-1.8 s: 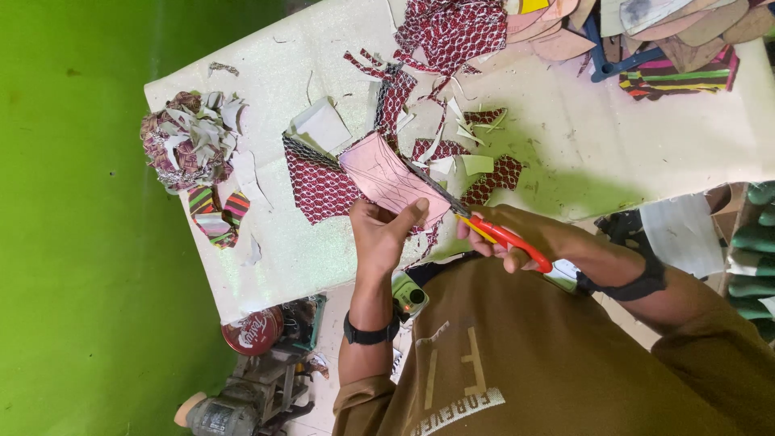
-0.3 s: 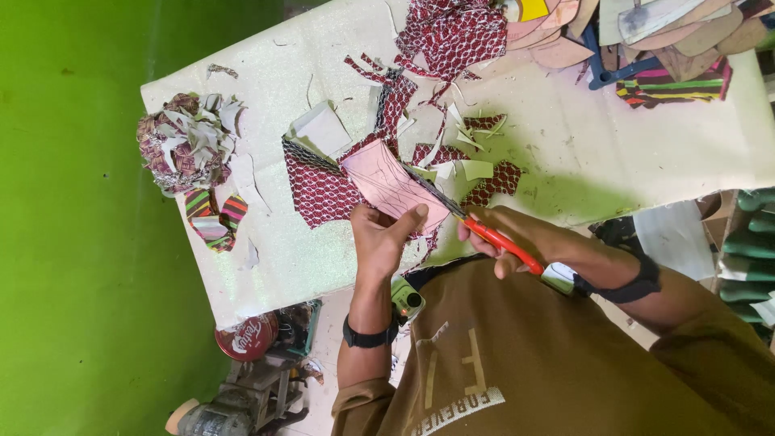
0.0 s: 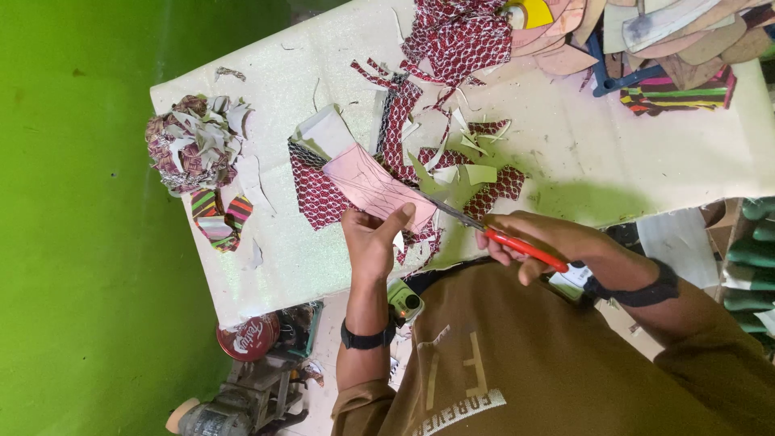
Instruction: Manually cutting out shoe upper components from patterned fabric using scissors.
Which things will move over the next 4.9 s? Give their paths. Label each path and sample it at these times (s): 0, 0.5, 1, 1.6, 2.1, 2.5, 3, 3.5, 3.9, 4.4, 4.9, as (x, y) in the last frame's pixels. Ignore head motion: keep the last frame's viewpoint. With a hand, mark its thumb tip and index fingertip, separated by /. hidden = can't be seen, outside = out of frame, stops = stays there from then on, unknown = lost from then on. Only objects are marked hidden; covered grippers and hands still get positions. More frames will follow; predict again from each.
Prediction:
scissors with red and yellow handles: (484, 228) (493, 168) (489, 163) (506, 207) (512, 233) (503, 223) (498, 221) (496, 224) (492, 223) (490, 229) (491, 232)
pink template with maroon patterned fabric: (378, 189) (414, 181) (438, 176) (411, 180) (417, 187) (431, 190) (433, 190) (429, 193) (435, 196) (434, 200) (437, 205)
left hand: (409, 210)/(400, 217) (446, 201)/(439, 190) (442, 183)/(435, 177) (412, 182)/(403, 181) (419, 186)/(408, 189) (433, 188)/(426, 185) (432, 186)/(425, 180) (429, 190)/(423, 185) (436, 192)/(430, 184) (437, 197)/(428, 187) (441, 200)/(434, 189)
right hand: (526, 286)/(488, 250) (466, 216)/(478, 189) (471, 209)/(481, 190) (511, 251)/(495, 216) (531, 273)/(504, 251) (519, 277)/(495, 241) (532, 269)/(497, 243) (525, 269)/(501, 247) (519, 272)/(485, 244) (513, 276)/(513, 254) (500, 273)/(503, 248)

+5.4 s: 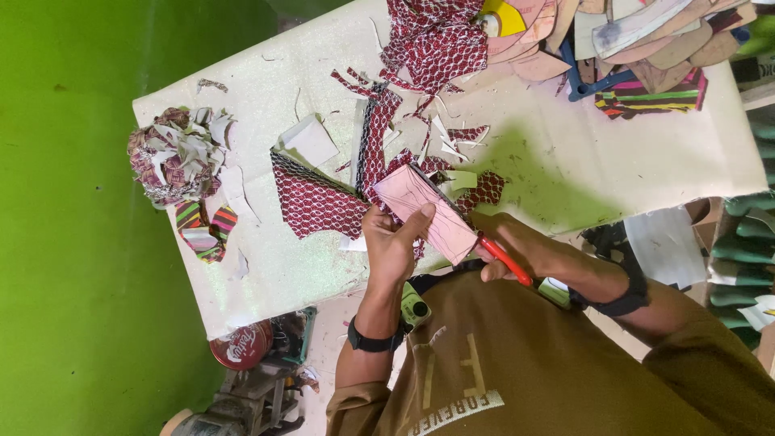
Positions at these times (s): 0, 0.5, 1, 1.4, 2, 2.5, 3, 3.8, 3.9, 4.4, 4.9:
scissors with red and yellow handles: (480, 236) (481, 235) (479, 239) (506, 235) (482, 195) (478, 201) (500, 229) (487, 228) (486, 229) (481, 232) (478, 230)
pink template with maroon patterned fabric: (425, 213) (431, 218) (429, 221) (405, 209) (436, 211) (435, 217) (417, 220) (440, 221) stops
left hand: (429, 209)/(423, 199) (436, 212)/(429, 200) (433, 216)/(427, 206) (409, 205)/(401, 196) (434, 207)/(429, 202) (418, 200)/(416, 190) (396, 202)/(393, 189) (422, 197)/(424, 190) stops
right hand: (488, 280)/(497, 257) (499, 284)/(454, 243) (488, 292)/(452, 229) (551, 290)/(511, 258) (463, 234)/(475, 217) (463, 237)/(478, 220) (504, 259)/(493, 243) (488, 270)/(479, 235) (484, 270)/(476, 235) (487, 267)/(461, 245) (486, 267)/(455, 239)

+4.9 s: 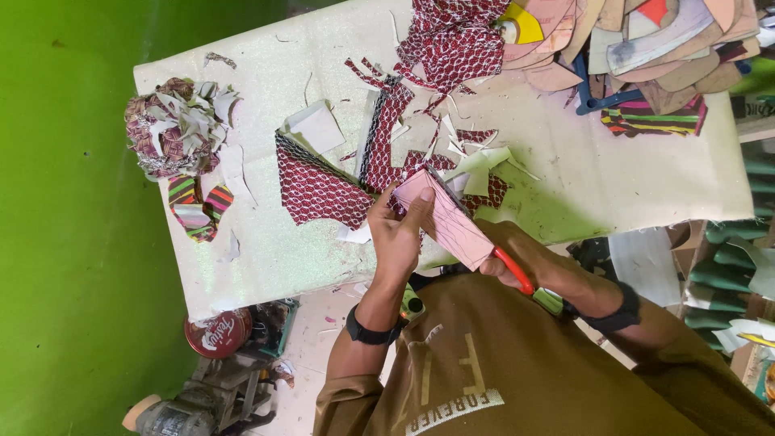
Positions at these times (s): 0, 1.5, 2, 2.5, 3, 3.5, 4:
scissors with red and yellow handles: (481, 233) (474, 231) (472, 230) (471, 227) (471, 225) (469, 225) (507, 198)
pink template with maroon patterned fabric: (442, 219) (445, 238) (446, 242) (446, 244) stops
left hand: (429, 192)/(429, 188) (435, 207)/(436, 201) (439, 210)/(439, 205) (440, 213)/(441, 207) (444, 215)/(445, 211) (443, 215)/(444, 211) (446, 222)/(447, 218)
right hand: (489, 267)/(455, 241) (488, 283)/(463, 249) (492, 284)/(462, 250) (493, 287)/(467, 249) (498, 288)/(471, 264) (491, 289)/(467, 261) (483, 234)/(484, 220)

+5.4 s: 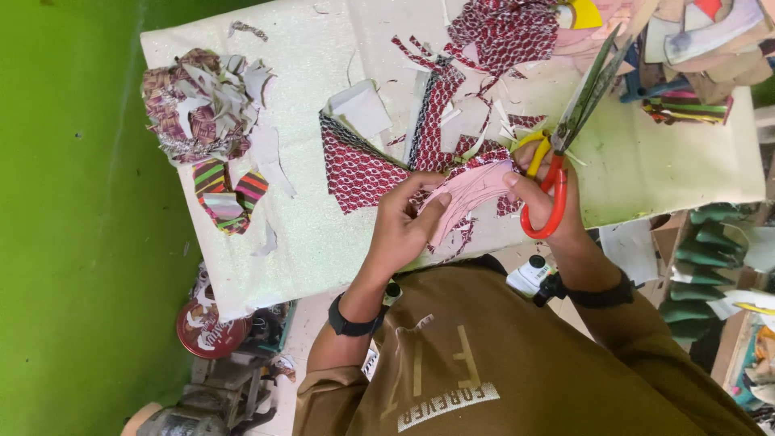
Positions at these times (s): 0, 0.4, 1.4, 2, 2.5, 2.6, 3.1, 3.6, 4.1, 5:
scissors with red and yellow handles: (558, 149) (502, 140) (458, 161) (470, 167) (486, 153) (496, 152) (557, 143) (580, 171) (567, 180) (554, 181)
pink template with maroon patterned fabric: (467, 191) (429, 200) (368, 178) (382, 176) (394, 177) (403, 177) (488, 177) (465, 162) (465, 149) (457, 158)
left hand: (447, 198)/(445, 182) (414, 211)/(410, 187) (335, 197)/(328, 177) (349, 192)/(343, 173) (407, 204)/(409, 176) (422, 192)/(424, 177) (523, 176)/(520, 173) (489, 158)/(486, 151) (503, 134)/(498, 132) (497, 140)/(491, 128)
right hand: (511, 178)/(523, 164) (464, 183)/(473, 153) (412, 181)/(427, 165) (421, 184)/(433, 179) (436, 178)/(458, 176) (447, 176)/(467, 168) (529, 178)/(550, 167) (568, 206)/(556, 195) (572, 255)/(532, 187) (570, 262)/(518, 205)

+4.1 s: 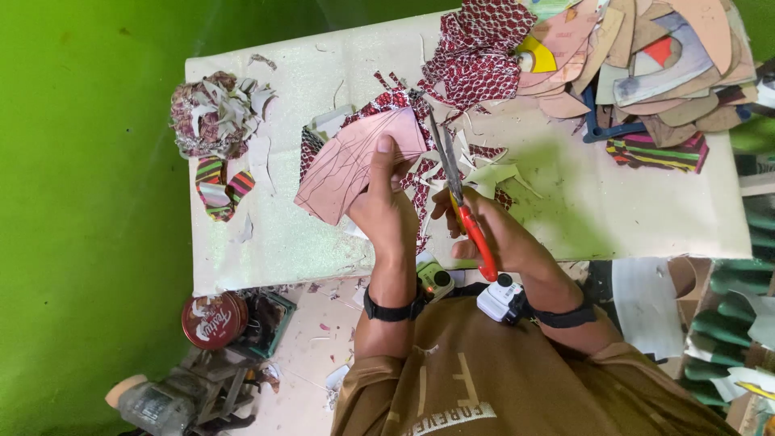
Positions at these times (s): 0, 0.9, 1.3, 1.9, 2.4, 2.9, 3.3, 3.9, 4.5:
scissors with red and yellow handles: (457, 196) (438, 193) (439, 193) (439, 193) (440, 196) (442, 196) (440, 195) (440, 193) (440, 188)
pink template with maroon patterned fabric: (356, 155) (358, 165) (357, 164) (354, 169) (358, 171) (361, 173) (360, 173) (371, 174) (370, 174)
left hand: (382, 145)/(386, 147) (381, 150)/(387, 146) (382, 150)/(388, 146) (378, 153)/(381, 148) (382, 155)/(385, 150) (382, 157)/(387, 150) (382, 157)/(388, 150) (393, 160)/(399, 158) (392, 160)/(401, 158)
right hand: (451, 257)/(438, 204) (439, 256)/(424, 218) (446, 252)/(429, 220) (439, 248)/(434, 226) (459, 255)/(450, 233) (464, 267)/(444, 232) (461, 263)/(451, 234) (454, 261)/(441, 229) (448, 244)/(446, 229)

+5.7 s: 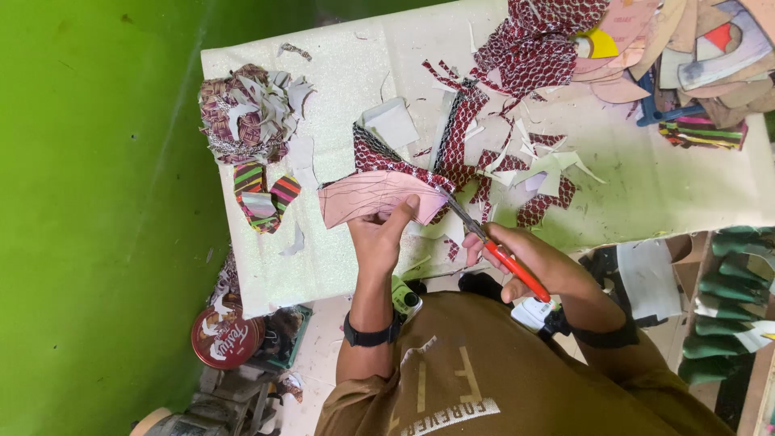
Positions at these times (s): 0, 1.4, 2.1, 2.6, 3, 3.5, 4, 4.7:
scissors with red and yellow handles: (477, 231) (470, 230) (465, 230) (461, 228) (458, 227) (461, 228) (459, 228) (459, 234)
left hand: (413, 200)/(408, 195) (412, 194)/(406, 189) (411, 195)/(405, 191) (413, 199)/(408, 196) (413, 201)/(409, 197) (416, 208)/(414, 200) (422, 212)/(420, 203) (421, 216)/(418, 206)
right hand: (504, 304)/(469, 240) (488, 290)/(476, 255) (493, 288)/(478, 260) (487, 290)/(472, 256) (482, 289)/(471, 255) (479, 286)/(470, 250) (488, 291)/(454, 253) (480, 296)/(457, 257)

